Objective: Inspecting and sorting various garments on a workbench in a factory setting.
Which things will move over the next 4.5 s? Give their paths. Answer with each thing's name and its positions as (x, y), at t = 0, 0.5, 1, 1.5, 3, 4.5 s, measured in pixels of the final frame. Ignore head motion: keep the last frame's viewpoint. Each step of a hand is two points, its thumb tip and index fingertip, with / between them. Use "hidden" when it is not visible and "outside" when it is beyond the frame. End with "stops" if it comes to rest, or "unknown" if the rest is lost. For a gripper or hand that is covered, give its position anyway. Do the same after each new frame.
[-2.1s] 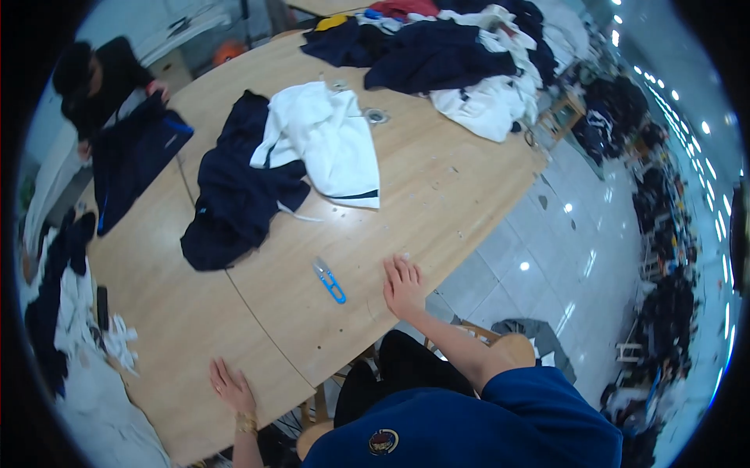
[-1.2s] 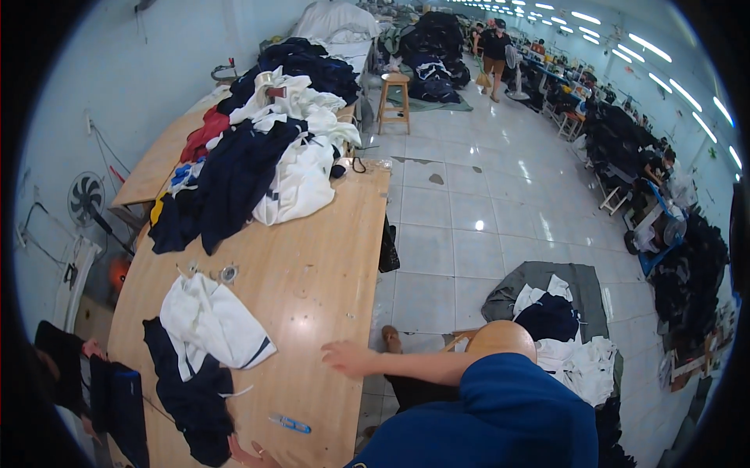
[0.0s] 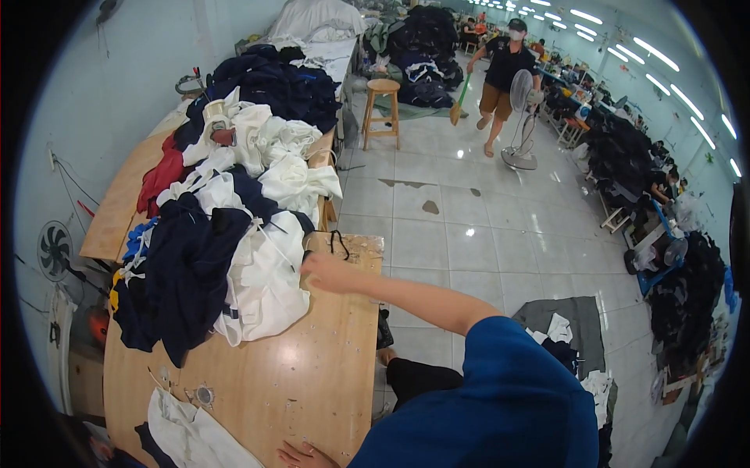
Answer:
navy shorts bundle with white tie: (193, 269) (197, 274) (188, 268) (243, 382) (320, 361) (320, 361)
navy shorts with light blue stripe: hidden hidden hidden (177, 258) outside (214, 390)
white shorts bundle: hidden (221, 204) (221, 204) (221, 204) (221, 204) (177, 306)
left hand: (303, 443)/(284, 444) (297, 449)/(288, 451) (248, 436)/(226, 433) (230, 410)/(226, 390) (260, 464)/outside (104, 327)/(94, 314)
right hand: (312, 282)/(303, 273) (275, 249)/(267, 235) (262, 230)/(249, 214) (335, 382)/(321, 374) (255, 180)/(250, 173) (93, 245)/(86, 259)

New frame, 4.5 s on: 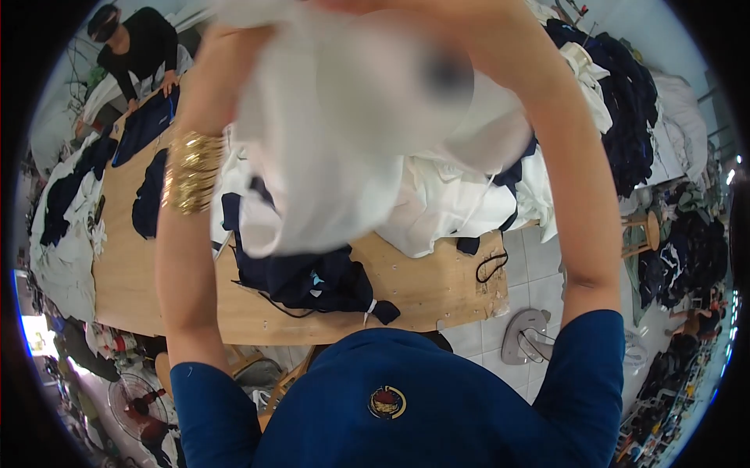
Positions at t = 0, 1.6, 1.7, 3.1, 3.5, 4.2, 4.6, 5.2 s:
white shorts bundle: (352, 129) (306, 242) (306, 242) hidden hidden hidden hidden hidden
white shorts bundle: (439, 211) (439, 211) (439, 211) (420, 103) (330, 92) (221, 124) (253, 203) (321, 244)
left hand: (263, 41)/(272, 20) (284, 252)/(282, 216) (289, 244)/(288, 209) (348, 132)/(328, 95) (263, 24)/(304, 19) (101, 112)/(126, 90) (207, 211)/(205, 203) (262, 199)/(257, 185)
right hand: outside (403, 162)/(393, 148) (402, 158)/(393, 144) outside (441, 118)/(432, 79) (268, 114)/(273, 76) (340, 262)/(305, 233) (414, 150)/(418, 152)

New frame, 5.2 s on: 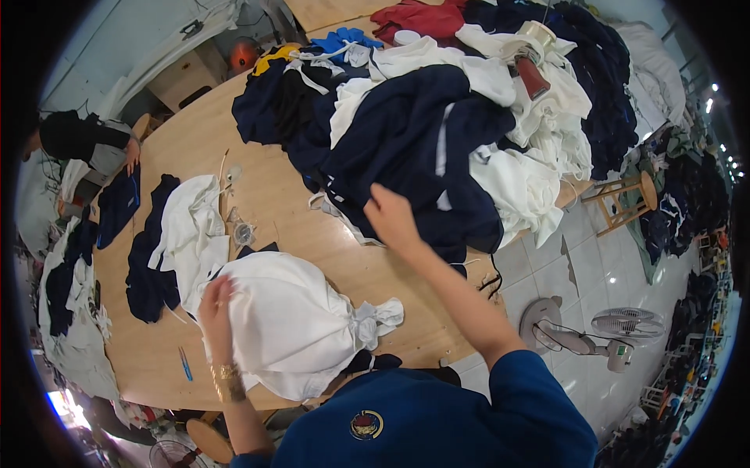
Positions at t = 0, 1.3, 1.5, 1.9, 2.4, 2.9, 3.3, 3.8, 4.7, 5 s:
navy shorts with white stripe: (410, 152) (348, 216) (325, 219) (143, 261) (272, 295) stops
small white fabric bundle: hidden (443, 118) (443, 118) (443, 118) (459, 117) (140, 297) (96, 360) (82, 347) (157, 359) (157, 359)
navy shorts with logo patch: hidden (458, 223) (458, 223) (458, 223) (458, 223) (429, 207) (382, 199) (102, 247) (242, 300) (242, 300)
left hand: (235, 291)/(227, 273) (313, 276)/(305, 251) (283, 256)/(260, 222) (92, 334)/(67, 310) (306, 317)/(266, 253) unknown
right hand: (376, 199)/(381, 200) (342, 269)/(342, 253) (284, 287)/(276, 267) (470, 145)/(484, 131) (387, 36)/(373, 53) (452, 259)/(473, 251) (416, 164)/(421, 158) (114, 206)/(122, 174) (286, 226)/(278, 210) (266, 185)/(271, 171)

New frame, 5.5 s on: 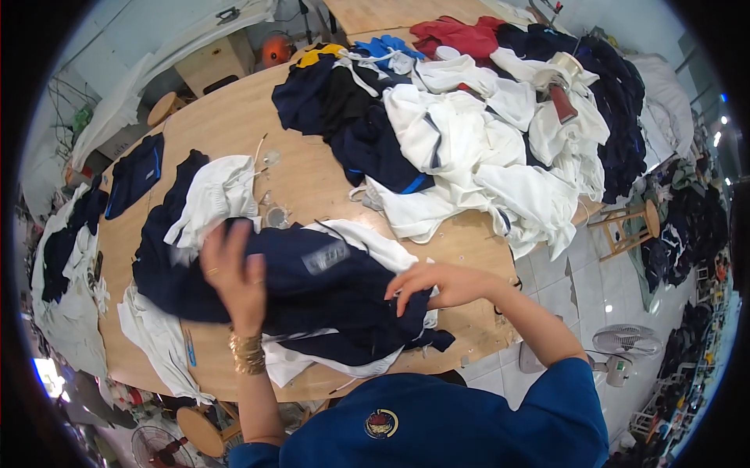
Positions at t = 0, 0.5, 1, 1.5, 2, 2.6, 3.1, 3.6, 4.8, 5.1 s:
navy shorts with logo patch: (305, 278) (336, 289) (336, 289) (336, 289) (336, 289) (336, 289) (336, 289) (336, 289) hidden hidden
white shorts bundle: (443, 135) (435, 131) (375, 189) (329, 147) (200, 236) (295, 287) hidden hidden hidden hidden
white shorts bundle: hidden hidden hidden (456, 158) (456, 158) (439, 104) (322, 285) (315, 292) stops
small white fabric bundle: hidden hidden hidden hidden hidden (426, 186) (426, 186) (420, 182) (127, 326) (154, 360)
navy shorts with blue stripe: (375, 152) (375, 152) (375, 152) (375, 152) (375, 152) (375, 152) (375, 152) (375, 152) (375, 152) (257, 190)
left hand: (256, 265)/(241, 239) (296, 230)/(289, 214) (322, 192)/(325, 190) (269, 160)/(265, 144) (75, 240)/(84, 200) (325, 299)/(301, 267) (285, 288)/(279, 243) (291, 275)/(292, 248) (131, 367)/(122, 354) (200, 370)/(189, 357)
right hand: (433, 308)/(405, 315) (387, 150)/(388, 150) (428, 201)/(421, 189) (311, 175)/(300, 153) (454, 195)/(441, 178) outside (431, 284)/(413, 292) (481, 233)/(483, 226) (289, 129)/(312, 116) (299, 121)/(318, 121)

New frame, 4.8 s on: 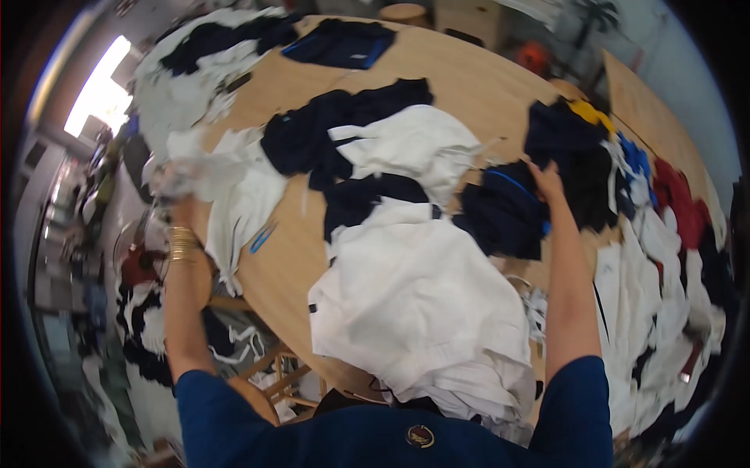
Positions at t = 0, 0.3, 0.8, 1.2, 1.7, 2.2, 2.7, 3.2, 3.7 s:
small white fabric bundle: (197, 173) (194, 221) (231, 235) (231, 235) (231, 235) (231, 235) (231, 235) (231, 235) hidden
navy shorts with blue stripe: (504, 211) (492, 212) (579, 341) (472, 357) (543, 406) stops
small white fabric bundle: (661, 283) (661, 283) (661, 283) (661, 283) (664, 289) (646, 326) (637, 360) (455, 321) (212, 223)
left hand: (166, 209)/(167, 191) (231, 266)/(232, 247) (234, 137)/(237, 102) (455, 335)/(476, 305) (464, 359)/(468, 309) (593, 338)/(615, 301) (622, 321)/(627, 310) unknown
right hand: (510, 157)/(531, 162) (527, 163)/(539, 176) (616, 390)/(597, 396) (481, 447)/(468, 445) (641, 298)/(653, 293) (644, 366)/(650, 351) (640, 390)/(642, 374) (612, 408)/(614, 404) (636, 382)/(641, 379)

